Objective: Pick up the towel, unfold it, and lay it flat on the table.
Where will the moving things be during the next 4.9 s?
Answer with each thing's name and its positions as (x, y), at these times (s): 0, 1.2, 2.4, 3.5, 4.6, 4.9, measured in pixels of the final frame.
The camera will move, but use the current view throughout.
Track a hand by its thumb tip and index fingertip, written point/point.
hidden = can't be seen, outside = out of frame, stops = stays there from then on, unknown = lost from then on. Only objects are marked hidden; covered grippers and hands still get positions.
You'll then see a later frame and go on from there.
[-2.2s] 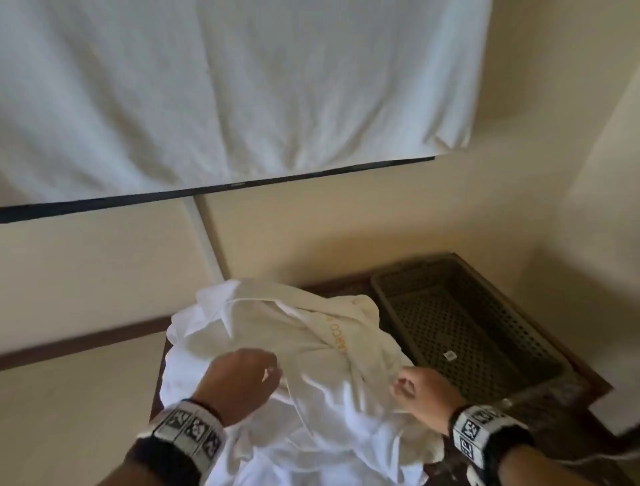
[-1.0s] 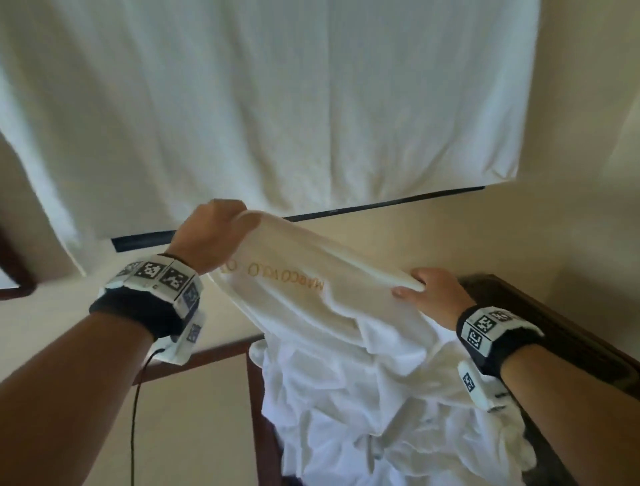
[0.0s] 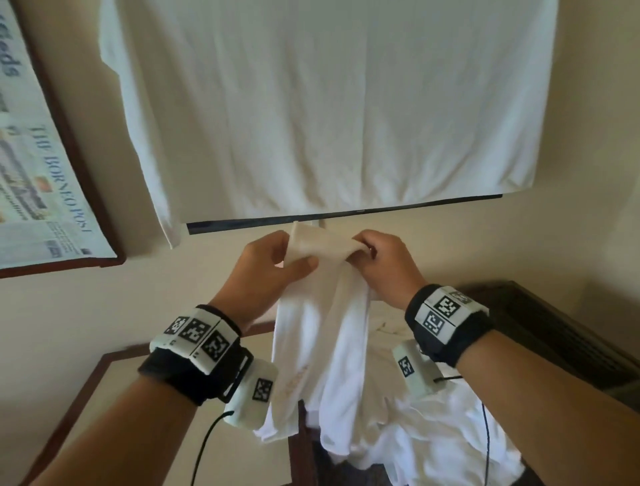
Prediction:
white towel with gold hotel lettering: (320, 336) outside outside outside outside outside
left hand: (313, 261)/(306, 261) (79, 367)/(90, 410) outside outside/(10, 459) outside outside
right hand: (348, 252)/(350, 257) (47, 345)/(83, 328) outside outside (174, 438)/(182, 448) outside

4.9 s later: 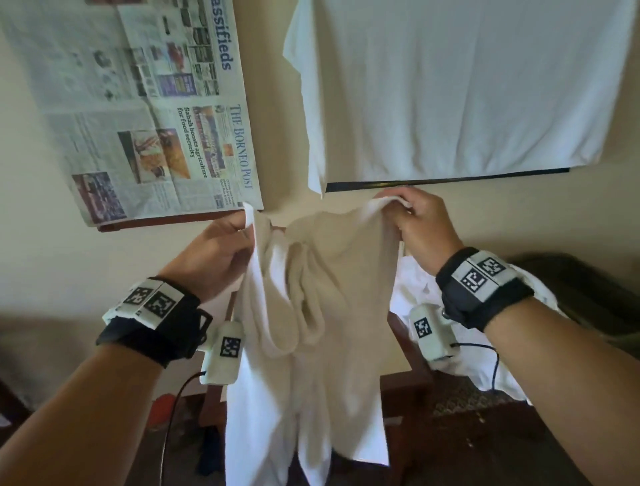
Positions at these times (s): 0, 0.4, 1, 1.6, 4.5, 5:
white towel with gold hotel lettering: (315, 336) (299, 283) (262, 238) (322, 260) hidden (397, 356)
left hand: (270, 229)/(271, 247) (200, 123)/(211, 123) (215, 96)/(246, 102) (307, 135)/(315, 158) unknown
right hand: (389, 207)/(373, 201) (270, 76)/(255, 73) (209, 73)/(214, 75) (300, 132)/(305, 141) (498, 396)/(500, 399) (407, 250)/(401, 251)

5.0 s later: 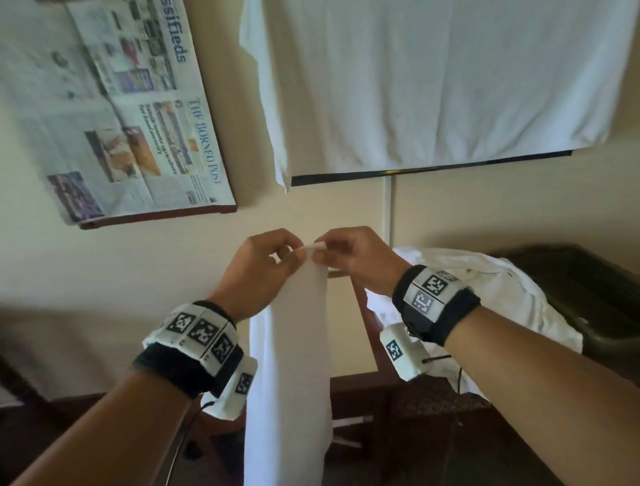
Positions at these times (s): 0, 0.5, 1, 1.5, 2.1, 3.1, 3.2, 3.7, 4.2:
white towel with gold hotel lettering: (292, 371) (334, 339) (307, 368) (241, 339) (207, 381) (220, 398) (222, 394) (244, 337) (272, 324)
left hand: (305, 251)/(305, 256) (307, 316)/(297, 334) (305, 249)/(297, 266) (225, 369)/(218, 375) (92, 334)/(94, 347) (67, 353)/(84, 352) (75, 356)/(88, 352) (128, 295)/(138, 281) (204, 276)/(201, 275)
right hand: (317, 255)/(314, 256) (326, 176)/(314, 175) (324, 280)/(319, 281) (265, 224)/(256, 227) (317, 304)/(318, 301) (397, 324)/(395, 329) (396, 321)/(393, 319) (370, 263)/(372, 253) (335, 266)/(344, 261)

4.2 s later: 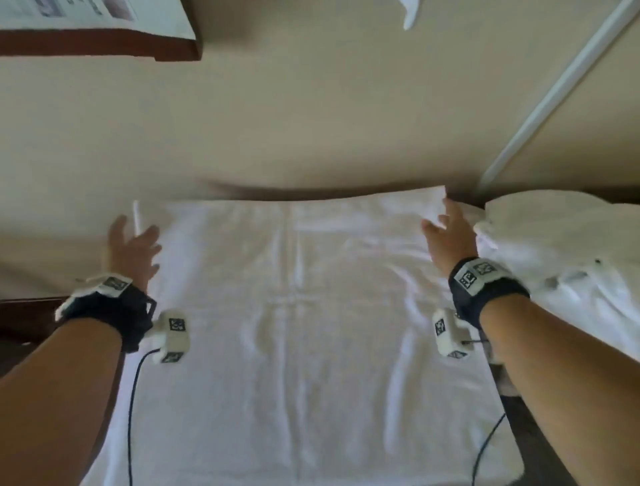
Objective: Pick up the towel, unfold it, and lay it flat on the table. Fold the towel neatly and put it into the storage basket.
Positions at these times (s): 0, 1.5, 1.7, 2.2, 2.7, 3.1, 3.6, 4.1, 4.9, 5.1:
white towel with gold hotel lettering: (300, 336) (300, 359) (298, 350) (300, 320) (302, 354) (308, 367) (298, 361) (308, 305) (293, 377) (292, 370)
left hand: (148, 220)/(142, 213) (207, 438)/(188, 390) (214, 391)/(197, 349) (215, 383)/(195, 336) outside/(180, 462) outside/(166, 474) (107, 422)/(124, 434) (158, 323)/(164, 279) (185, 459)/(161, 436) (189, 405)/(175, 388)
right hand: (424, 222)/(438, 206) (419, 447)/(432, 392) (411, 400)/(423, 351) (408, 370)/(424, 328) outside/(436, 444) (489, 484)/(479, 469) (492, 399)/(476, 393) (452, 304)/(446, 284) (421, 419)/(429, 401) (420, 375)/(425, 364)

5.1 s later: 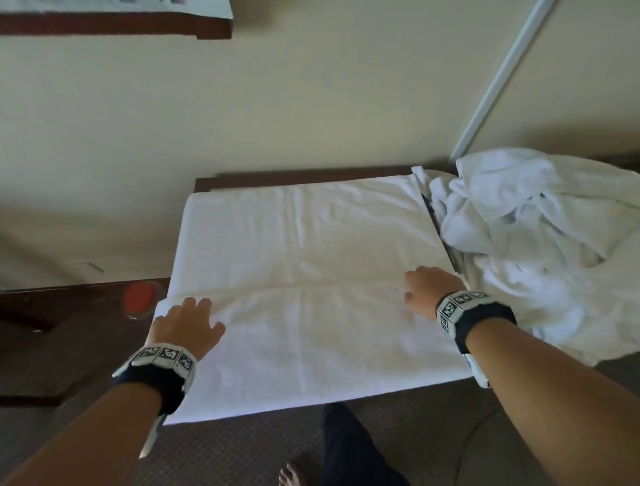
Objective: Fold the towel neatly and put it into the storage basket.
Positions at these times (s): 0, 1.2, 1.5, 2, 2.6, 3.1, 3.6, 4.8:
white towel with gold hotel lettering: (305, 291) (309, 272) (306, 304) (305, 317) (306, 277) (304, 288) (301, 288) (345, 235)
left hand: (221, 318)/(207, 310) (227, 207)/(217, 201) (210, 258)/(193, 255) (217, 381)/(224, 349) (224, 326)/(229, 300) (182, 384)/(176, 363) (270, 337)/(254, 313) (276, 238)/(278, 232)
right hand: (408, 290)/(412, 285) (401, 196)/(402, 189) (430, 251)/(438, 243) (454, 355)/(430, 332) (439, 306)/(423, 284) (427, 316)/(420, 297) (435, 292)/(466, 280) (367, 232)/(369, 220)

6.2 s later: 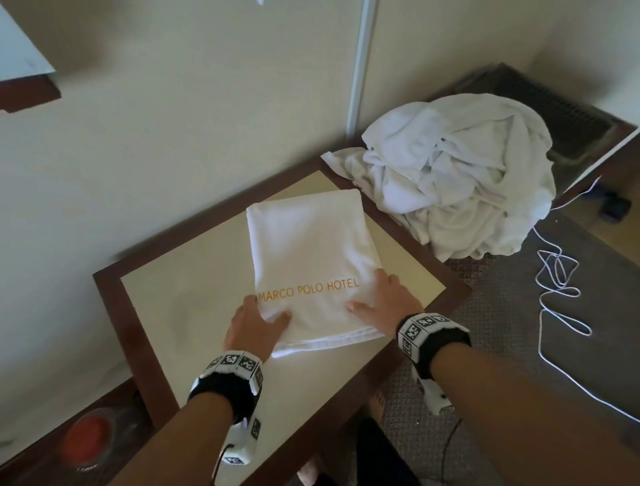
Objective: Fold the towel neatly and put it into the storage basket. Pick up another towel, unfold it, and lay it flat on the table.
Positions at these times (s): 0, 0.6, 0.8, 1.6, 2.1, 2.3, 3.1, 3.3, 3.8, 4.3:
white towel with gold hotel lettering: (315, 271) (360, 231) (431, 178) outside (623, 95) (582, 95) (526, 125) (531, 120) stops
left hand: (288, 310)/(262, 301) (349, 228)/(330, 218) (442, 164)/(420, 150) outside (624, 82)/(603, 84) (585, 87)/(569, 89) (542, 138)/(529, 144) (551, 99)/(539, 106) (485, 90)/(473, 90) (498, 114)/(483, 103)
right hand: (349, 305)/(376, 277) (405, 220)/(413, 216) (497, 160)/(497, 156) outside outside (624, 64)/(622, 70) (566, 119)/(564, 122) (556, 105)/(552, 108) (525, 105)/(518, 112) (532, 111)/(521, 105)

